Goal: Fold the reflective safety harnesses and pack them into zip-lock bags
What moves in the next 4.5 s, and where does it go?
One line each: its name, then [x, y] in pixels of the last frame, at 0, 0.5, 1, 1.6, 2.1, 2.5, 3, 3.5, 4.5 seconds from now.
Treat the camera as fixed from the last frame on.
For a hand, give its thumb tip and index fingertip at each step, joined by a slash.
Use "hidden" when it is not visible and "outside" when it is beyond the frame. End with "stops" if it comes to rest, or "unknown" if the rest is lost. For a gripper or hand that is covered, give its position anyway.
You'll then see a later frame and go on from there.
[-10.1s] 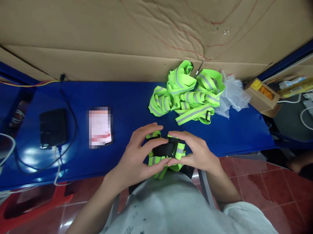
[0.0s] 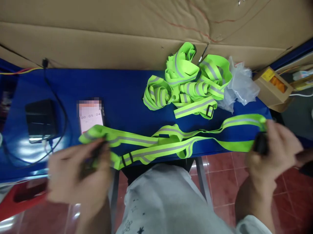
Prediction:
neon green reflective harness with black buckle: [172, 143] [170, 139] [168, 137] [186, 137] [150, 50] [156, 75] [99, 68] hidden hidden
right hand: [254, 137]/[270, 121] [192, 144]/[177, 125] [186, 141]/[173, 125] [207, 134]/[226, 82] unknown

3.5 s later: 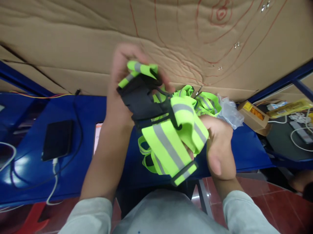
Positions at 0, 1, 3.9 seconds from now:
neon green reflective harness with black buckle: [164, 127] [156, 108] [188, 121]
left hand: [164, 73]/[149, 63] [165, 71]/[156, 61] unknown
right hand: [205, 169]/[184, 151] [152, 136]/[160, 97] [223, 83]/[199, 107]

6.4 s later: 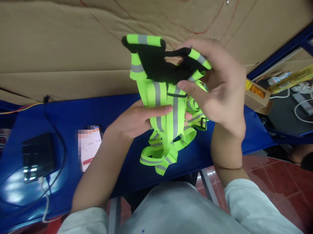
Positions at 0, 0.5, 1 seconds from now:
neon green reflective harness with black buckle: [164, 101] [152, 110] [158, 110]
left hand: [175, 107]/[185, 101] [162, 94]/[167, 91] [166, 106]/[168, 90]
right hand: [185, 77]/[172, 55] [177, 117]/[148, 104] [162, 106]/[159, 84]

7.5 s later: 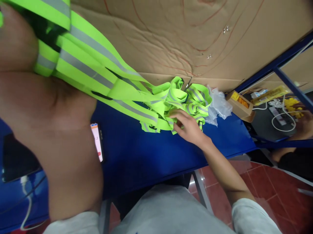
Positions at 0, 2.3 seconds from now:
neon green reflective harness with black buckle: [98, 72] [111, 89]
right hand: [173, 124]/[166, 118] [183, 148]/[176, 147]

